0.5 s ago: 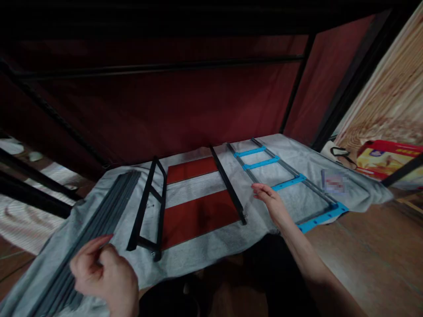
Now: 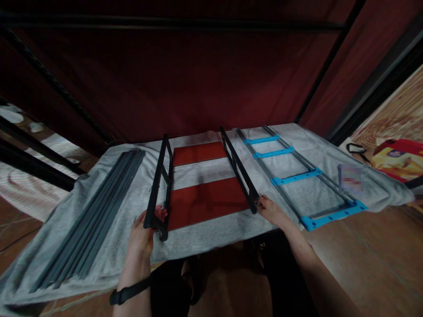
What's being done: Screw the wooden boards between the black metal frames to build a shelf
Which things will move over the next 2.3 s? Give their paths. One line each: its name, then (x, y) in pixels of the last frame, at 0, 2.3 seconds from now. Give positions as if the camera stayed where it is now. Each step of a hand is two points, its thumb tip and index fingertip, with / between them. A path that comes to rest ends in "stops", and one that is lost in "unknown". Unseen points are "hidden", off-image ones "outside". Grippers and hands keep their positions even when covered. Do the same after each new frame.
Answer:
left hand: (158, 215)/(159, 210) (218, 223)/(219, 221)
right hand: (259, 207)/(253, 205) (250, 200)/(251, 204)

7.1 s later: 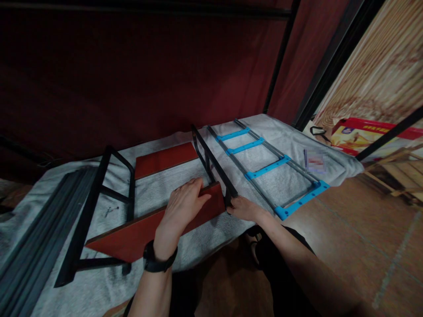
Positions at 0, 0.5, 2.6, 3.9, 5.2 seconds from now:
wide red-brown wooden board: (155, 228) (158, 236) (153, 240) (153, 243) (161, 251)
left hand: (209, 196)/(205, 191) (226, 204)/(232, 183) (223, 195)/(226, 183) (222, 194)/(227, 182) (225, 193)/(230, 183)

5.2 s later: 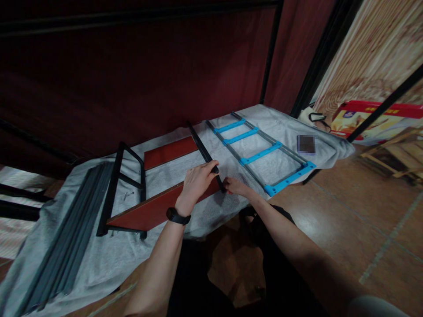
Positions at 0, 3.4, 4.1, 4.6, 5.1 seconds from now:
left hand: (215, 173)/(220, 165) (216, 175)/(221, 166) (215, 177)/(222, 168) (211, 181)/(213, 164) (181, 205)/(180, 190)

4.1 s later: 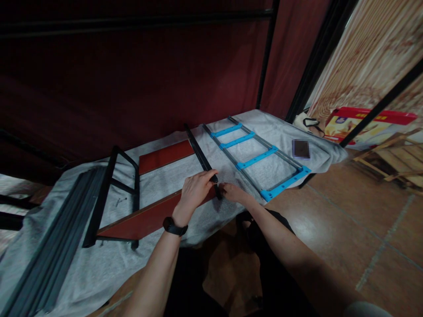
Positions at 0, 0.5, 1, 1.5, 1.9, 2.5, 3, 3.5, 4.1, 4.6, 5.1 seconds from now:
wide red-brown wooden board: (157, 215) (155, 217) (161, 213) (161, 217) (181, 209) (179, 213) (166, 206) (169, 204) (179, 200) (176, 199) (162, 212)
small metal screw: hidden hidden hidden hidden hidden hidden (77, 253) (163, 183) hidden hidden hidden
left hand: (212, 183)/(219, 173) (207, 187)/(209, 169) (176, 212)/(175, 197) (161, 220)/(162, 204) (112, 252)/(120, 238) (100, 250)/(104, 241) (81, 250)/(81, 252) (160, 186)/(166, 184) (177, 178)/(180, 177) (178, 170)/(179, 171) (177, 184)/(181, 186)
right hand: (222, 191)/(219, 193) (222, 193)/(219, 193) (224, 186)/(219, 184) (219, 192)/(214, 189) (214, 196)/(212, 185) (215, 197)/(211, 189) (208, 191)/(210, 185) (208, 186)/(207, 182) (208, 187)/(206, 185) (212, 187)/(208, 179) (214, 192)/(209, 187)

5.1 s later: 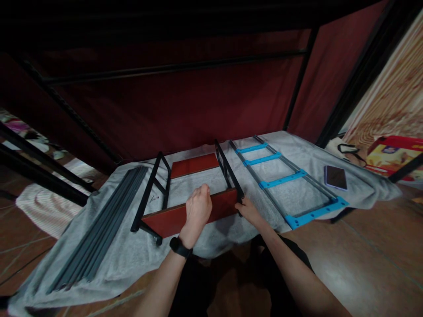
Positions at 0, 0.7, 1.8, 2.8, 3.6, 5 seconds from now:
wide red-brown wooden board: (192, 214) (192, 216) (191, 216) (193, 215) (194, 214) (205, 211)
left hand: (207, 191)/(209, 194) (219, 194)/(218, 185) (232, 196)/(233, 186) (233, 194)/(235, 186) (233, 194)/(235, 186) (236, 192)/(233, 184)
right hand: (237, 205)/(232, 200) (247, 200)/(242, 188) (250, 179)/(250, 182) (252, 184)/(251, 188) (253, 185)/(253, 188) (250, 183)/(250, 184)

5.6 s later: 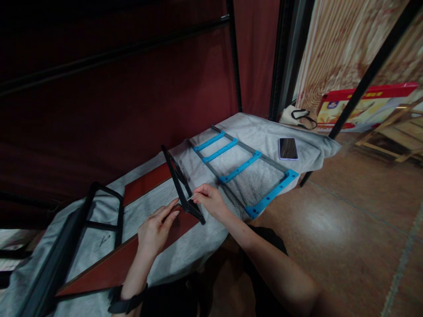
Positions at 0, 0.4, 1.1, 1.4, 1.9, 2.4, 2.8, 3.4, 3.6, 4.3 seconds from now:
wide red-brown wooden board: (132, 254) (127, 258) (122, 260) stops
right hand: (193, 196)/(194, 195) (190, 198)/(190, 200) (188, 200)/(187, 202) (187, 199)/(187, 204) (184, 198)/(190, 209) (188, 196)/(188, 201) (185, 200)/(190, 207) (186, 200)/(186, 203) (184, 201)/(187, 207) (184, 200)/(189, 207)

